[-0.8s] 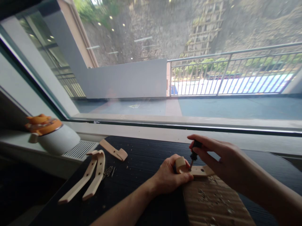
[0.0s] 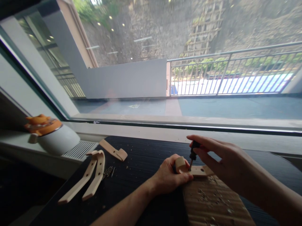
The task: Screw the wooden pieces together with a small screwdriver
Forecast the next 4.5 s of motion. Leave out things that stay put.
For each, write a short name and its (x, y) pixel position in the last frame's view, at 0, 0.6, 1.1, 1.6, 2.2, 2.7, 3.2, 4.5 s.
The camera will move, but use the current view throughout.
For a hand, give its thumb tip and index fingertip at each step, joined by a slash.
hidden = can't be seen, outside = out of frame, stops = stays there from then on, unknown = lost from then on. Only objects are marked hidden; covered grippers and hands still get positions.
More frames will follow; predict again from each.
right hand: (196, 149)/(185, 137) (197, 146)/(188, 134) (196, 146)/(189, 138) (192, 154)/(179, 138) (191, 150)/(186, 136) (191, 150)/(181, 137) (190, 148)/(189, 138) (193, 150)/(182, 138)

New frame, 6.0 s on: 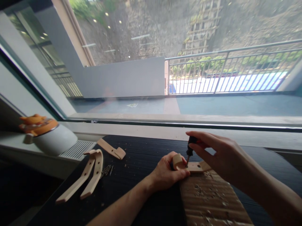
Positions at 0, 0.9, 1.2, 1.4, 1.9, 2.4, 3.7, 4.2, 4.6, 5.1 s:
small black-handled screwdriver: (191, 148) (191, 148) (190, 148) (189, 149) (191, 149) (189, 151) (191, 149) (189, 152) (190, 149) (185, 152)
right hand: (193, 144)/(186, 135) (193, 145)/(186, 135) (191, 144)/(186, 135) (191, 145)/(183, 137) (191, 144)/(187, 137) (193, 146)/(184, 139) (194, 144)/(186, 138) (192, 147)/(180, 139) (194, 144)/(184, 137) (188, 152)/(176, 142)

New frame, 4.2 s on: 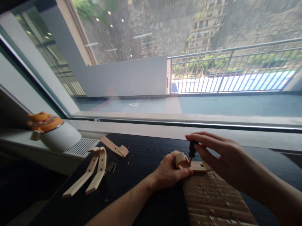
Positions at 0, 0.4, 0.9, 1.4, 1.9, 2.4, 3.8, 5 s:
right hand: (196, 146)/(184, 138) (198, 144)/(188, 136) (192, 151)/(179, 141) (196, 144)/(184, 135) (196, 145)/(184, 136) (197, 144)/(187, 136) (197, 143)/(189, 135) (195, 144)/(190, 136)

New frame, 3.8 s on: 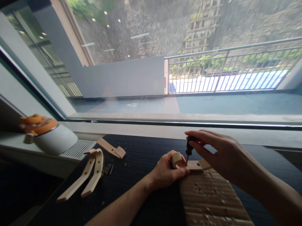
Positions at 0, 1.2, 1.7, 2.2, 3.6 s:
small black-handled screwdriver: (190, 148) (188, 147) (188, 147) (191, 147) (186, 153)
right hand: (193, 142)/(185, 135) (191, 144)/(185, 135) (190, 144)/(181, 135) (196, 141)/(188, 134) (191, 149)/(188, 152)

